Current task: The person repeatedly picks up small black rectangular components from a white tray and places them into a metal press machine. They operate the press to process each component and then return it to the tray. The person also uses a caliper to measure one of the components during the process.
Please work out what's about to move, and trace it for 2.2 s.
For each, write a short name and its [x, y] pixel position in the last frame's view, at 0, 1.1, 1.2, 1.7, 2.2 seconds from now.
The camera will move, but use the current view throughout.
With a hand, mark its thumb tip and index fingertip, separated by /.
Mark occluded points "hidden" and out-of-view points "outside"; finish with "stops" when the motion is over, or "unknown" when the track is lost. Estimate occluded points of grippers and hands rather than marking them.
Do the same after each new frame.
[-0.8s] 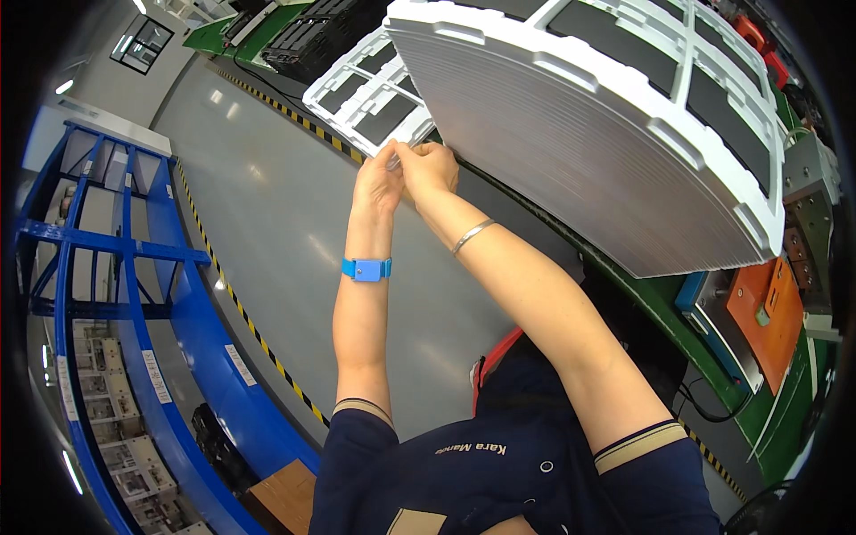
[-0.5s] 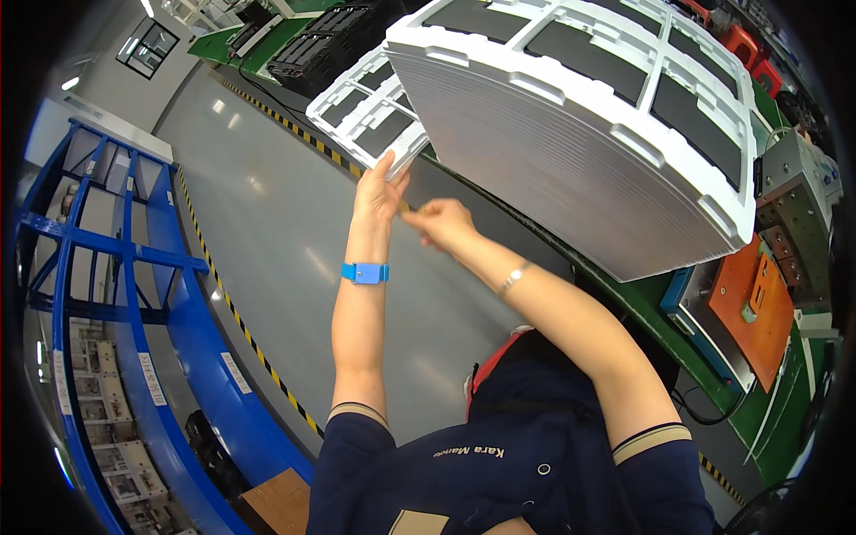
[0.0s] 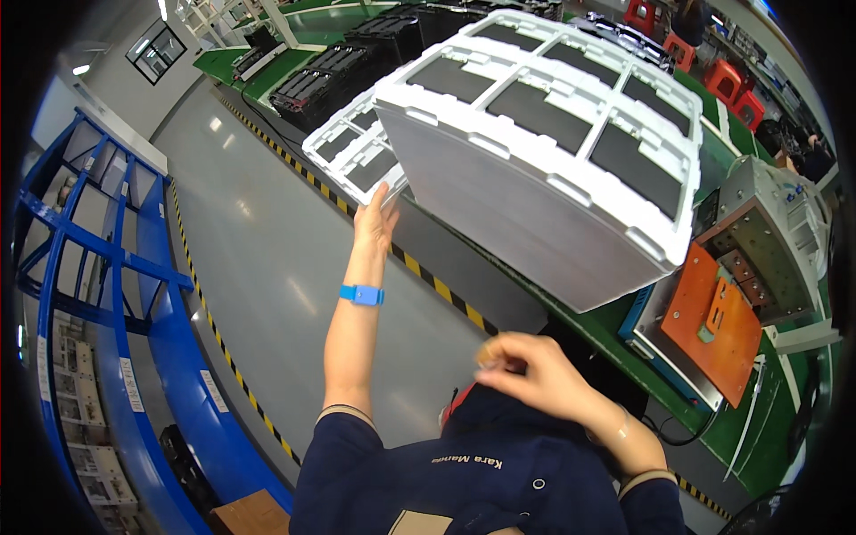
black rectangular component: [657, 103] [627, 99] [631, 96] [762, 319] [721, 335]
left hand: [380, 183]/[376, 186] [533, 34]/[520, 36] [533, 29]/[514, 34] [610, 63]/[577, 64] [673, 410]/[697, 367]
right hand: [483, 379]/[486, 362] [629, 128]/[649, 118] [630, 119]/[644, 99] [754, 331]/[759, 314] [717, 334]/[726, 320]

